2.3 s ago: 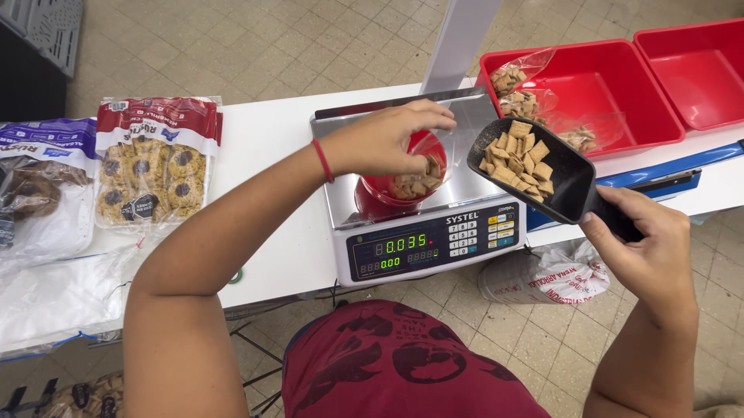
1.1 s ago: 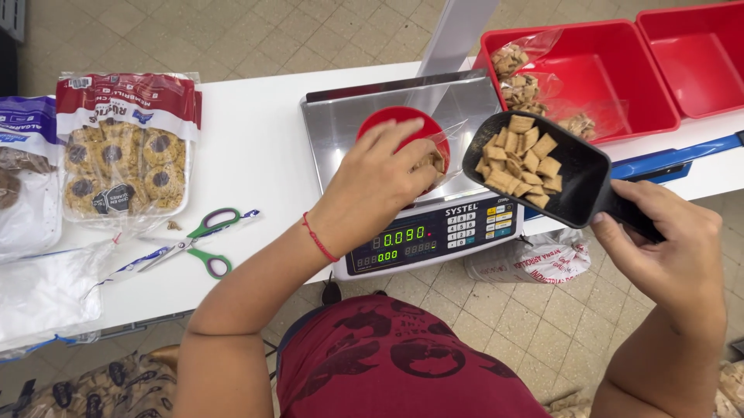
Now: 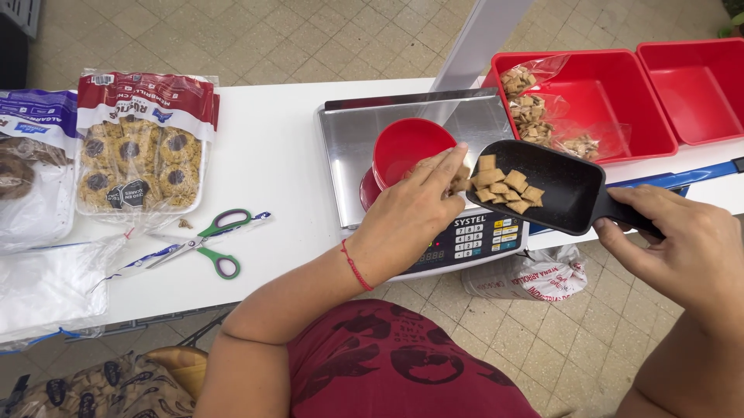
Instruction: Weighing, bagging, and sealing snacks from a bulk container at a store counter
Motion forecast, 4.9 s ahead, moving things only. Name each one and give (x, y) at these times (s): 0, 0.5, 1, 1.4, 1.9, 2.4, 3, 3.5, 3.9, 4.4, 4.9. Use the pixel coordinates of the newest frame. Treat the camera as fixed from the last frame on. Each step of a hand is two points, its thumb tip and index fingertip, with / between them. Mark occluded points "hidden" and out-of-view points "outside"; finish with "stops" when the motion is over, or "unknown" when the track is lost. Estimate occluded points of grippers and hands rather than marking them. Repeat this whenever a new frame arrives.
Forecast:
black plastic scoop: (549, 188) (542, 195) (555, 209) (570, 219) (578, 225) (456, 272) (298, 235) (294, 219) stops
small clear plastic snack bag: (458, 178) (442, 177) (431, 182) (431, 182) (431, 182) (431, 182) (431, 182) (431, 182) (431, 182) (431, 182) (426, 161)
left hand: (437, 209)/(440, 212) (440, 190)/(434, 188) (422, 199)/(433, 196) (351, 242)/(332, 218) (367, 235)/(351, 209) (358, 230)/(338, 197) (202, 324)/(168, 312) (232, 260)/(205, 239) (304, 219)/(283, 189) (381, 209)/(355, 167) (390, 241)/(347, 173)
right hand: (603, 222)/(611, 193) (576, 234)/(583, 212) (586, 249)/(595, 231) (594, 262)/(607, 246) (593, 268)/(606, 253) (501, 299)/(500, 273) (322, 302)/(319, 264) (306, 294)/(312, 252) (432, 271)/(426, 252) (467, 194)/(478, 132) (450, 123)/(453, 129)

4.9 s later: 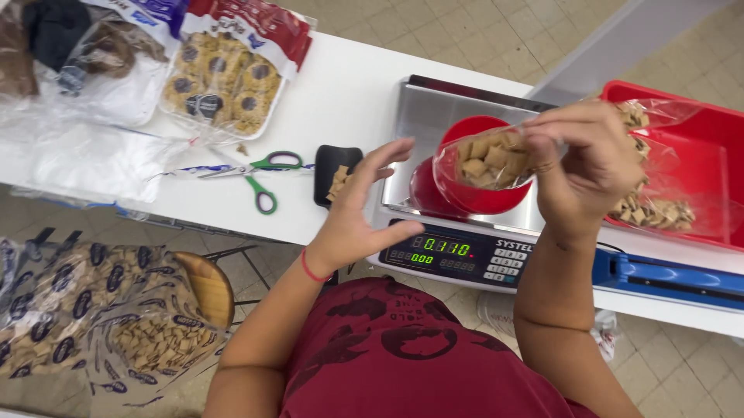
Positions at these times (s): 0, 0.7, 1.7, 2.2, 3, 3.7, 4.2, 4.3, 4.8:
small clear plastic snack bag: (491, 159) (341, 271) (321, 261) (312, 246) (368, 225) (479, 190) stops
left hand: (424, 227)/(405, 144) (335, 266)/(348, 244) (325, 225)/(336, 238) (327, 205)/(331, 221) (358, 206)/(391, 193) (468, 209)/(478, 151) (366, 224)/(338, 187) (351, 221)/(327, 194) (334, 249)/(322, 230)
right hand: (533, 125)/(534, 134) (361, 216)/(358, 221) (340, 244)/(335, 223) (337, 224)/(330, 208) (382, 202)/(372, 202) (504, 182)/(513, 148) (667, 283)/(638, 254) (638, 281)/(611, 261) (369, 305)/(355, 278)

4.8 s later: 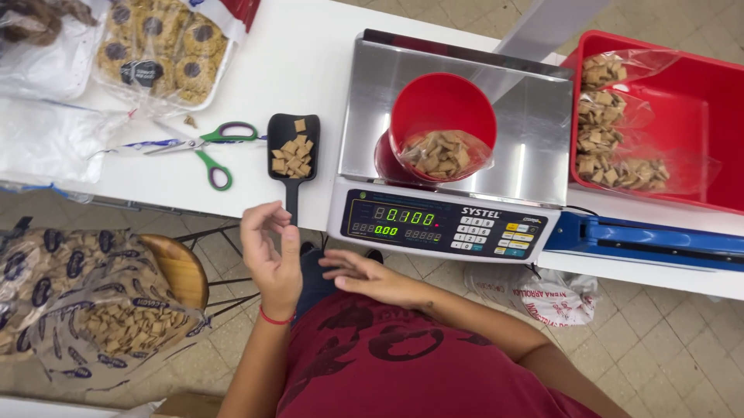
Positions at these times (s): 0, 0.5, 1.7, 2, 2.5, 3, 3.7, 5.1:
small clear plastic snack bag: (441, 154) (441, 154) (500, 155) outside (685, 136) (715, 146) hidden hidden
left hand: (288, 224)/(276, 205) (240, 256)/(236, 233) (349, 253)/(354, 230) (444, 260)/(445, 237) (545, 265)/(550, 244) (546, 261)/(552, 237) (114, 209)/(95, 198) outside
right hand: (337, 281)/(325, 254) (300, 271)/(291, 259) (538, 121)/(544, 122) outside (716, 123)/(726, 124) outside (345, 306)/(340, 309) (126, 249)/(132, 209)

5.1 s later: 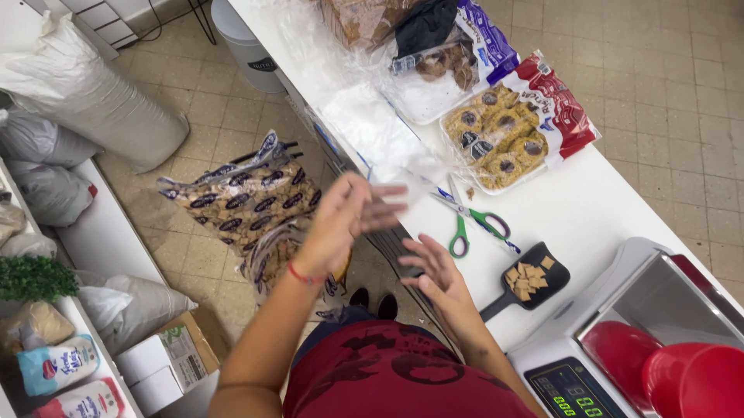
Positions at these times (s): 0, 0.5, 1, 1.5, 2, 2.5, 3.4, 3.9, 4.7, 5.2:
small clear plastic snack bag: (401, 195) (420, 283) (416, 331) outside outside (303, 410) outside outside outside outside
left hand: (362, 178)/(367, 197) (395, 298)/(393, 274) (380, 341)/(376, 338) outside outside (240, 396)/outside (291, 415)/(304, 415) outside/(319, 358) outside/(342, 353) outside/(349, 361)
right hand: (419, 276)/(418, 237) (465, 290)/(465, 293) (467, 346)/(469, 345) (411, 403)/(407, 405) outside (364, 412)/outside outside outside outside outside

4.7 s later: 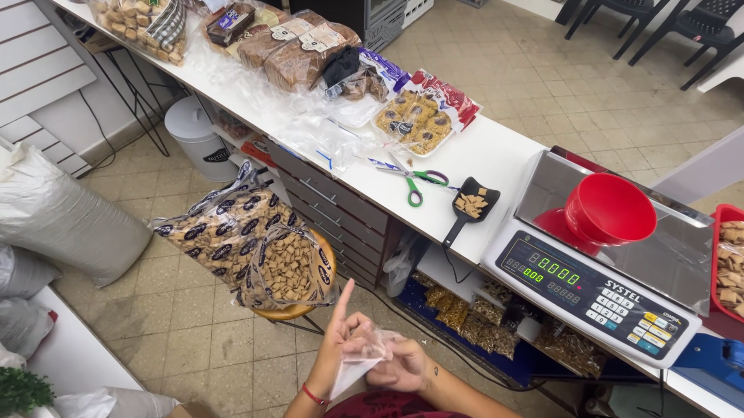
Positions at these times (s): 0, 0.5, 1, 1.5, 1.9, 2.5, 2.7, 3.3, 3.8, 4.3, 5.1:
black plastic scoop: (473, 203) (473, 203) (473, 203) (473, 203) (472, 207) (442, 236) (430, 257) (369, 264) (381, 259) (399, 305) (447, 301)
small clear plastic snack bag: (360, 360) (373, 359) (395, 370) (363, 324) (347, 305) (328, 298) (335, 300) (376, 320) (381, 313) (361, 316) (375, 316)
left hand: (370, 326)/(350, 281) (382, 330)/(358, 282) (372, 322)/(368, 285) (345, 319)/(350, 304) (363, 319)/(353, 313) (350, 326)/(335, 324) (349, 330)/(338, 315) (388, 365)/(383, 345) (369, 336)/(368, 336) (355, 342)/(356, 332) (374, 340)/(368, 341)
right hand: (386, 347)/(359, 342) (410, 355)/(371, 368) (423, 369)/(366, 357) (457, 268)/(446, 266) (456, 235)/(456, 231) (458, 280)/(450, 272) (448, 295)/(445, 295) (389, 309)/(394, 302) (396, 309)/(400, 298) (436, 323)/(436, 304) (487, 326)/(486, 310)

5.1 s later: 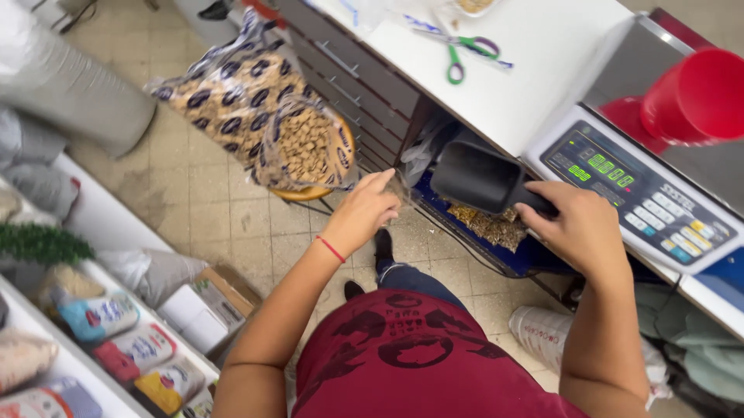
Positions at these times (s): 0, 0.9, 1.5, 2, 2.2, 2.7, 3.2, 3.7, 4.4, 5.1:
black plastic scoop: (482, 180) (522, 206) (475, 165) (342, 164) (340, 167) (334, 158) (328, 150) (322, 141) (363, 148) (664, 202)
small clear plastic snack bag: (399, 192) outside (718, 94) stops
open printed bulk bag of snacks: (305, 145) (305, 145) (305, 145) (305, 145) (306, 138) (302, 139) (292, 121) (291, 116) (314, 132) (314, 132)
left hand: (396, 214)/(390, 215) outside (518, 157)/(516, 146) (303, 140)/(304, 128) (288, 136)/(299, 114) (320, 169)/(335, 127) (328, 149)/(339, 92) (255, 128)/(267, 70) (308, 130)/(318, 95) (721, 87)/outside
right hand: (523, 208)/(524, 193) (535, 235)/(534, 223) (467, 202)/(462, 189) (369, 176)/(367, 169) (360, 180)/(365, 177) (362, 192)/(363, 194) (325, 171)/(327, 173) (338, 166)/(344, 155) (393, 176)/(397, 162) (683, 261)/(702, 243)

